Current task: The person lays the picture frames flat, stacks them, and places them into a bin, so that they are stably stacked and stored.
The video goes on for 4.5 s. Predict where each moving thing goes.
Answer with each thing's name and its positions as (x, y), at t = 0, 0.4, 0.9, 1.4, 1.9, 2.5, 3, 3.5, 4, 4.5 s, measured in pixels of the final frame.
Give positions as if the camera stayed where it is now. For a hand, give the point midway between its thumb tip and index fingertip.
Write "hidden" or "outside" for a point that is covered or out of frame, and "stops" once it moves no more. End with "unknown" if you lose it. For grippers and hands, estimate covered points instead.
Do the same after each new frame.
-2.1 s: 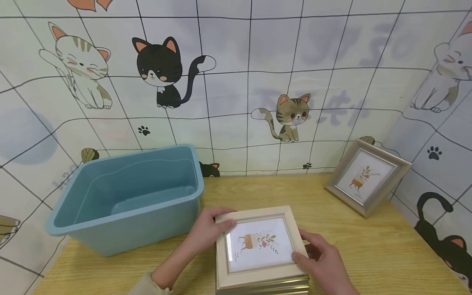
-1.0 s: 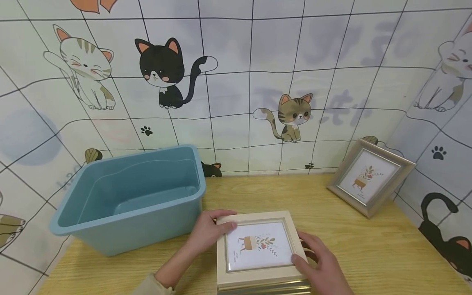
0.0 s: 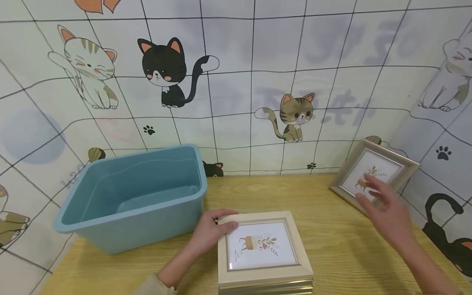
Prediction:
silver picture frame: (373, 178) (373, 178) (371, 179) (370, 180) (369, 183) (348, 182) (307, 215) (270, 236) (266, 234) (266, 230)
left hand: (241, 219) (240, 218) (241, 218) (240, 219) (241, 219) (246, 203) (254, 185) (256, 187) (257, 194) (254, 195)
right hand: (364, 183) (408, 141) (407, 150) (401, 156) (405, 161) (394, 157) (344, 177) (310, 194) (303, 192) (303, 190)

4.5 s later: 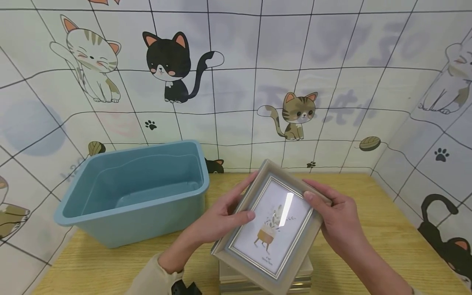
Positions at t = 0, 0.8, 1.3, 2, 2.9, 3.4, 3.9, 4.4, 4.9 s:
silver picture frame: (271, 227) (279, 214) (271, 219) (262, 230) (263, 237) stops
left hand: (259, 192) (250, 201) (242, 198) (238, 199) (241, 205) (241, 206) (242, 199) (213, 177) (121, 165)
right hand: (306, 188) (317, 184) (314, 201) (305, 230) (306, 239) (307, 239) (316, 208) (273, 166) (224, 153)

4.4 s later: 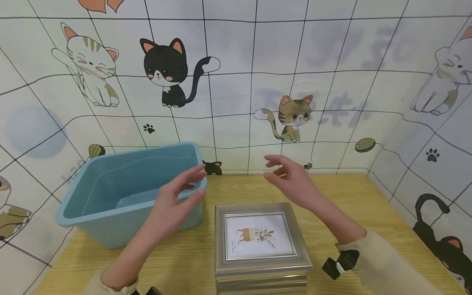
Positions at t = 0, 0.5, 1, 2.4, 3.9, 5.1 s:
blue plastic bin: (135, 195) (135, 195) (136, 194) (174, 189) (236, 178) (250, 176)
left hand: (209, 179) (120, 168) (84, 186) (123, 186) (189, 174) (204, 171)
right hand: (268, 167) (220, 155) (192, 165) (231, 169) (290, 168) (305, 167)

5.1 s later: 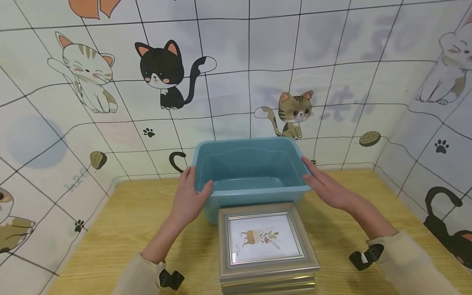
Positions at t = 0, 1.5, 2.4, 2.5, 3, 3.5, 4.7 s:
left hand: (205, 173) (226, 230) (227, 231) (227, 231) (226, 230) (228, 230) (230, 237)
right hand: (307, 165) (301, 227) (299, 229) (300, 228) (300, 229) (301, 230) (306, 235)

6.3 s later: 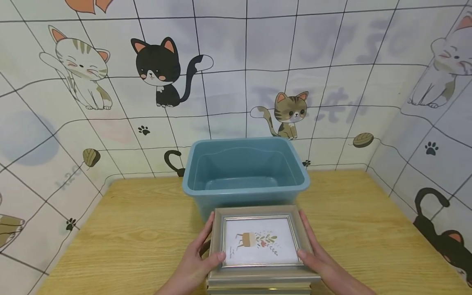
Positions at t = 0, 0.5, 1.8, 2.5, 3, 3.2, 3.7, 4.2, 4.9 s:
silver picture frame: (260, 243) (263, 241) (258, 208) (255, 181) (255, 166) (255, 161) (251, 148) (248, 139) (245, 140)
cream picture frame: hidden hidden (259, 261) (255, 231) (255, 207) (255, 199) (251, 181) (247, 167) (244, 167)
stack of picture frames: (260, 287) (263, 289) (259, 267) (255, 239) (255, 217) (255, 209) (251, 189) (248, 175) (244, 172)
left hand: (224, 228) (223, 224) (207, 193) (203, 169) (206, 154) (208, 149) (212, 139) (212, 129) (215, 132)
right hand: (303, 225) (310, 222) (317, 186) (311, 156) (305, 142) (303, 139) (296, 129) (287, 124) (280, 131)

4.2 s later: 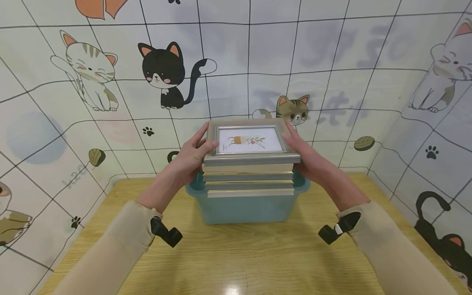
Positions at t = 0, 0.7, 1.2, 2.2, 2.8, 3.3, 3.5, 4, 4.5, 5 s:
silver picture frame: (250, 141) (247, 142) (245, 144) (246, 148) (246, 148) (246, 150) stops
cream picture frame: (249, 168) (246, 168) (244, 171) (245, 173) (245, 173) (247, 177) stops
left hand: (215, 131) (218, 133) (218, 140) (221, 142) (223, 144) stops
right hand: (288, 126) (281, 133) (278, 136) (276, 141) (275, 141) (273, 143) stops

